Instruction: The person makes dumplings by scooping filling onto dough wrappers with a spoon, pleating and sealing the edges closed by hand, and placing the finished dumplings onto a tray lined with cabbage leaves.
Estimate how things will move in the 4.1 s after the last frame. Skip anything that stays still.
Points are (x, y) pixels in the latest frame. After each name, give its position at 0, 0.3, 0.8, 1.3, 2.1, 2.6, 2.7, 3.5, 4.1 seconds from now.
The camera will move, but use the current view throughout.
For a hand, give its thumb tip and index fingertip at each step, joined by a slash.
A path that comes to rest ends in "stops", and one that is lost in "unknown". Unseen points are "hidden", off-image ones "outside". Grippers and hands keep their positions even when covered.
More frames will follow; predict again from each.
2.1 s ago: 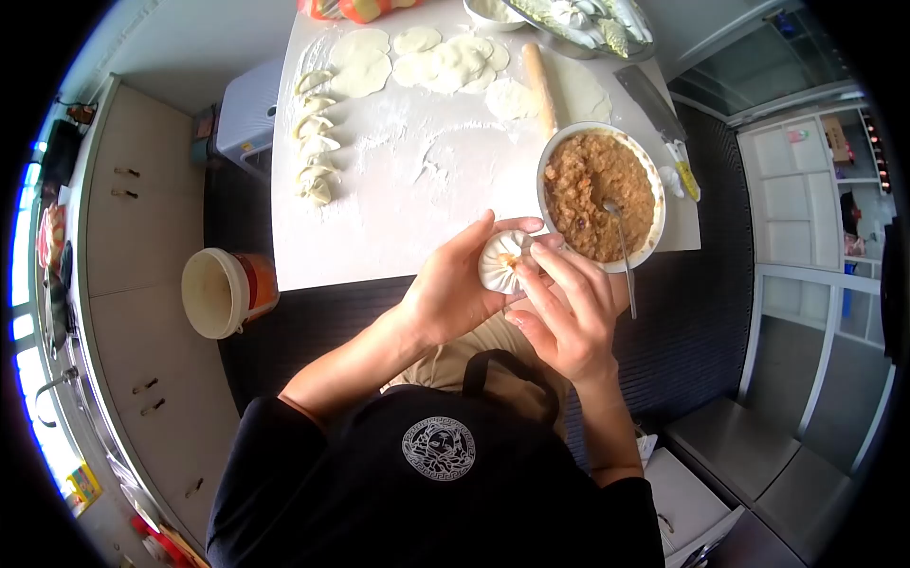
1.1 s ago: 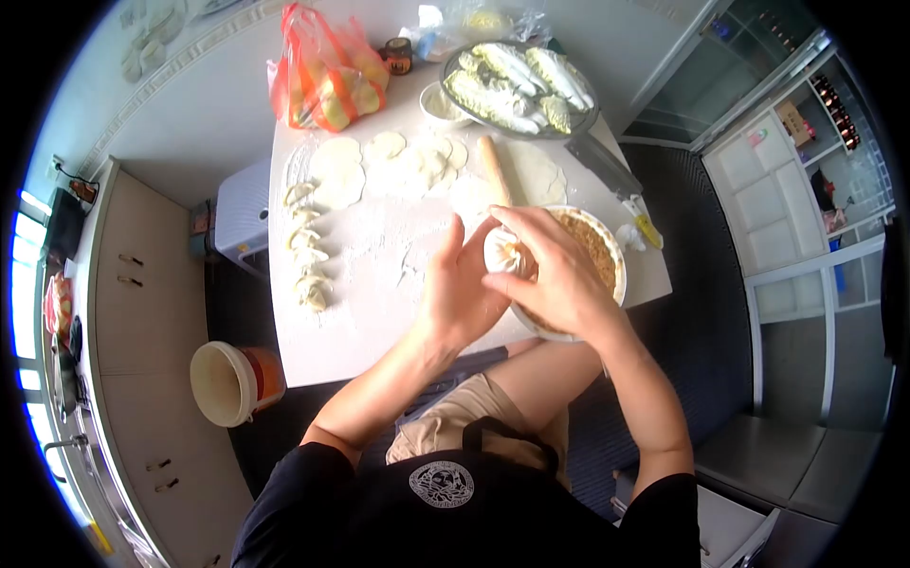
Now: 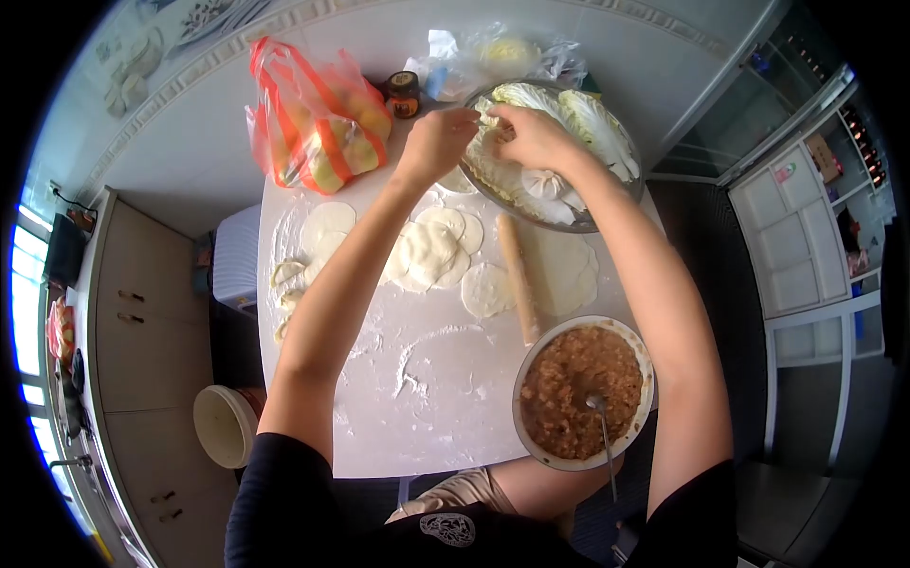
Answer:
dough wrapper: (328, 254) (328, 254) (328, 254) (328, 254) (334, 259) (376, 333) (407, 392) (414, 436) (442, 437)
left hand: (476, 128)/(471, 116) (496, 157)/(500, 128) (351, 231)/(352, 216) (311, 235)/(306, 224) (347, 289)/(345, 284) (346, 334)/(356, 331) (410, 430)/(420, 419) (377, 415)/(417, 396) (409, 419)/(440, 403)
right hand: (495, 148)/(492, 115) (511, 134)/(498, 116) (575, 258)/(565, 231) (579, 491)/(577, 469) (443, 491)/(436, 475) (434, 350)/(388, 354) (445, 365)/(392, 365) (503, 429)/(507, 413) (599, 478)/(607, 468)

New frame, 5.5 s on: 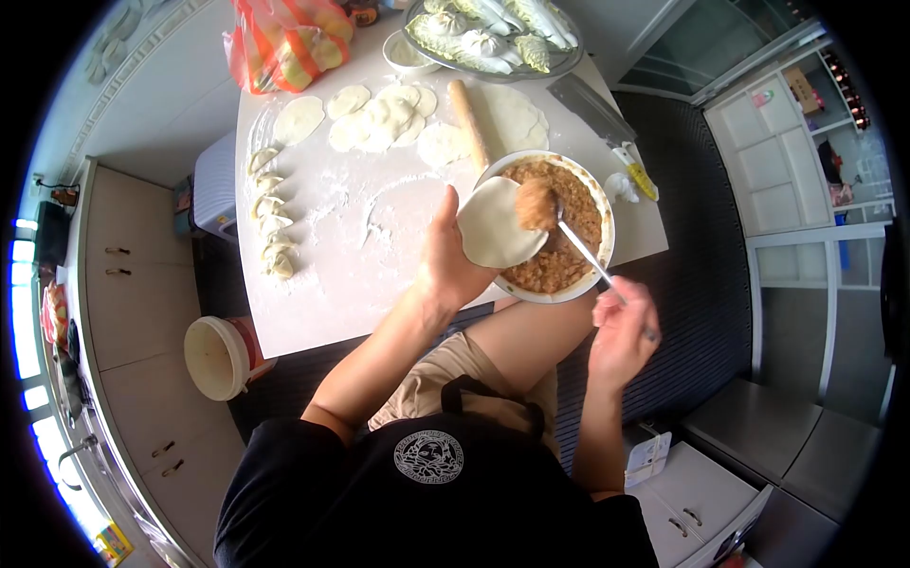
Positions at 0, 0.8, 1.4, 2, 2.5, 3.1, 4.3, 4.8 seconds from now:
dough wrapper: (499, 223) (493, 233) (442, 231) (484, 230) (496, 232) (485, 239) (471, 283) (470, 290)
long metal spoon: (584, 253) (536, 269) (569, 263) (590, 256) (535, 274) (593, 269) (569, 287) (569, 287)
left hand: (450, 188)/(508, 186) (444, 199)/(504, 195) (387, 204)/(442, 187) (432, 197)/(490, 193) (449, 193)/(511, 189) (433, 204)/(493, 193) (412, 243)/(474, 225) (415, 253)/(479, 236)
right hand: (636, 296)/(612, 282) (570, 331)/(567, 314) (597, 273)/(582, 266) (632, 304)/(611, 283) (564, 340)/(561, 322) (631, 334)/(611, 314) (493, 320)/(518, 300) (492, 324)/(509, 303)

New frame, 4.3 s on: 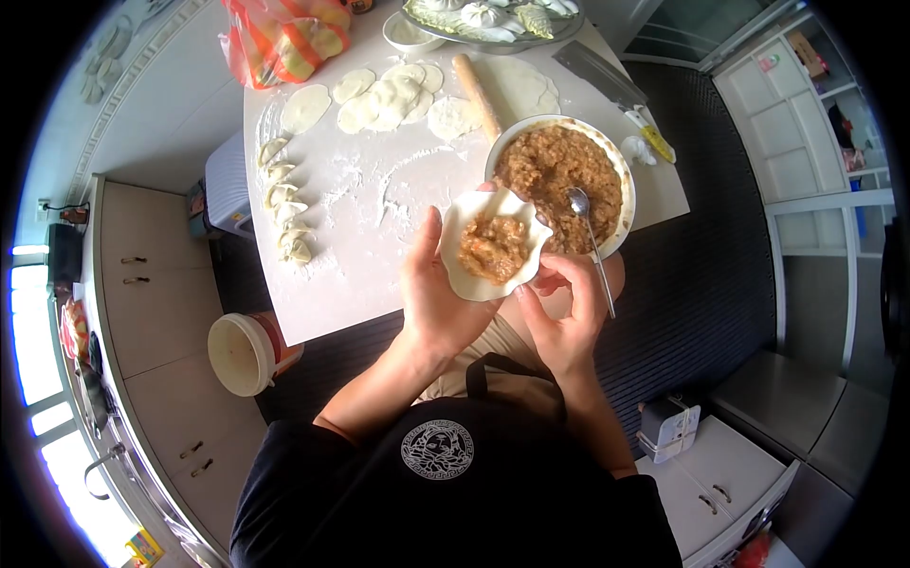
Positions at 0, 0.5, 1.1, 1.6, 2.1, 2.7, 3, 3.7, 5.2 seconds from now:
dough wrapper: (492, 246) (492, 253) (497, 268) (495, 279) (498, 276) (501, 282) (503, 281) (506, 284) (510, 300)
left hand: (428, 208)/(491, 186) (432, 218)/(496, 198) (444, 232)/(505, 221) (451, 242)/(506, 228) (449, 238)/(509, 227) unknown
right hand: (518, 284)/(542, 259) (516, 287)/(533, 263) (540, 291)/(545, 282) (533, 300)/(542, 292) (540, 301)/(544, 281) (544, 292)/(553, 283) (549, 294)/(555, 283) (551, 305)/(552, 293) (549, 312)/(555, 307)

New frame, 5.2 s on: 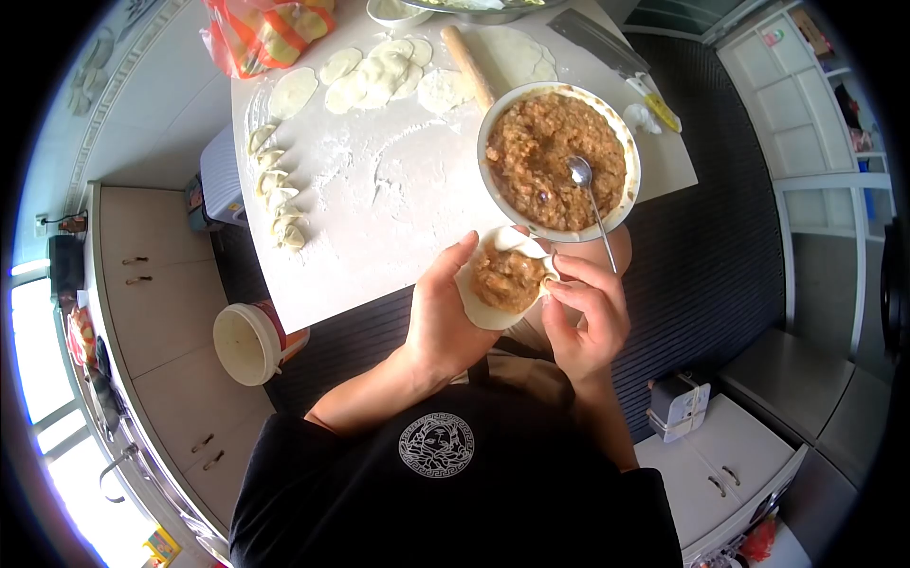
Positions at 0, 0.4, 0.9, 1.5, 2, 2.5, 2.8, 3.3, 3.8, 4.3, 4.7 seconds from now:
dough wrapper: (505, 278) (506, 280) (510, 288) (508, 292) (475, 277) (464, 292) (469, 297) (479, 299) (485, 309) (488, 317) (492, 318)
left hand: (466, 235)/(523, 232) (467, 236)/(524, 231) (480, 237)/(543, 242) (479, 237)/(538, 256) (450, 231)/(507, 238) (456, 249)/(499, 263) (464, 256)/(510, 264) (471, 258)/(521, 259) (484, 269)/(526, 270) (488, 257)/(538, 276) (502, 267)/(543, 284)
right hand: (549, 290)/(554, 285) (550, 288)/(564, 270) (552, 292)/(557, 290) (545, 292)/(550, 289) (521, 278)/(528, 259) (508, 280)/(507, 274) (508, 286)/(511, 284) (518, 290)/(512, 272) (523, 294)/(526, 297) (529, 301)/(532, 292) (533, 304)/(536, 299)

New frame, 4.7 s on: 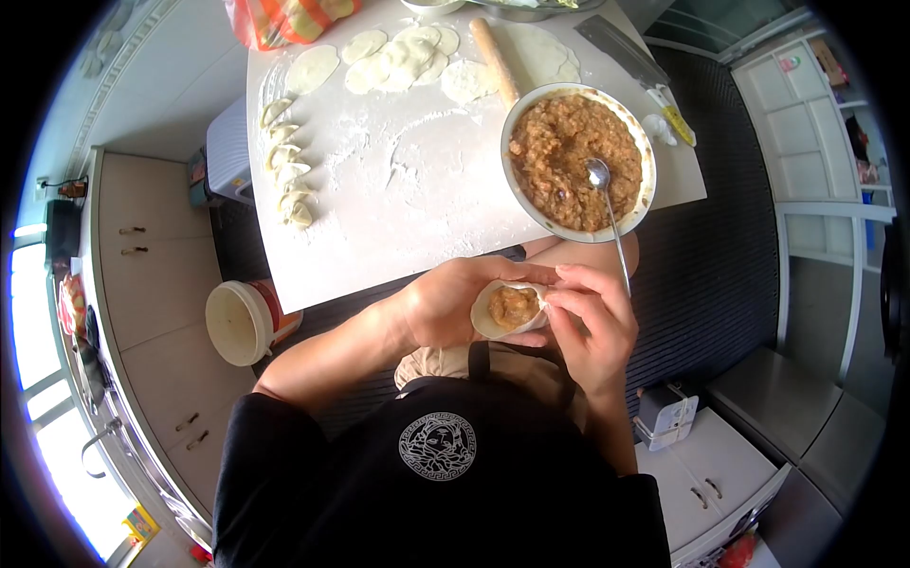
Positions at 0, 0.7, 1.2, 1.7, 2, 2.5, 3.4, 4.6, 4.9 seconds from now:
dough wrapper: (509, 310) (519, 294) (510, 294) (512, 290) (513, 293) (515, 306) (522, 316) (519, 324) (535, 300)
left hand: (524, 259)/(561, 280) (519, 217)/(552, 277) (514, 257)/(551, 268) (510, 257)/(548, 262) (511, 254)/(551, 267) (519, 256)/(558, 283) (540, 255)/(565, 296) (554, 253)/(564, 307) (531, 231)/(562, 290)
right hand: (551, 299)/(556, 293) (555, 304)/(564, 302) (551, 299)/(557, 288) (556, 314)/(560, 287) (555, 309)/(559, 292) (550, 316)/(558, 314) (556, 318)/(564, 309) (540, 326)/(550, 323) (557, 310)/(566, 303)

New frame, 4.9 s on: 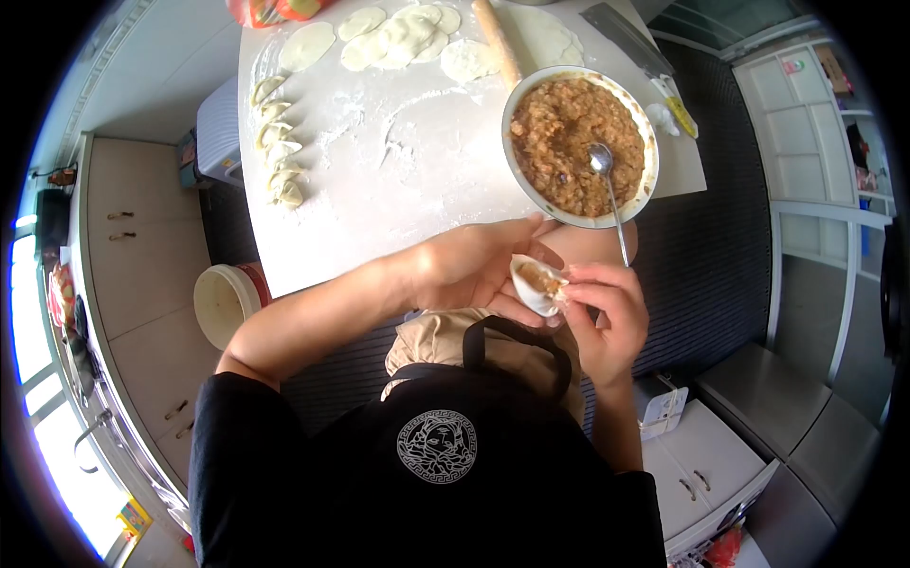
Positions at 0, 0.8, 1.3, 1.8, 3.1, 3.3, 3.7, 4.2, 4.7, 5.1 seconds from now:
dough wrapper: (537, 285) (530, 295) (529, 301) (524, 302) (513, 285) (518, 288) (517, 299) (521, 305) (514, 316) (517, 307)
left hand: (535, 213)/(564, 275) (515, 248)/(557, 275) (530, 248)/(563, 275) (527, 242)/(556, 284) (487, 240)/(539, 249) (495, 240)/(543, 249) (515, 263)/(553, 264) (524, 269)/(563, 274) (527, 291)/(557, 293) (531, 265)/(562, 283)
right hand: (560, 296)/(569, 289) (549, 302)/(557, 299) (550, 304)/(560, 297) (543, 304)/(551, 299) (536, 308)/(537, 284) (542, 299)/(544, 285) (540, 302)/(544, 300) (547, 298)/(551, 278) (537, 308)/(544, 306) (541, 306)/(549, 304)

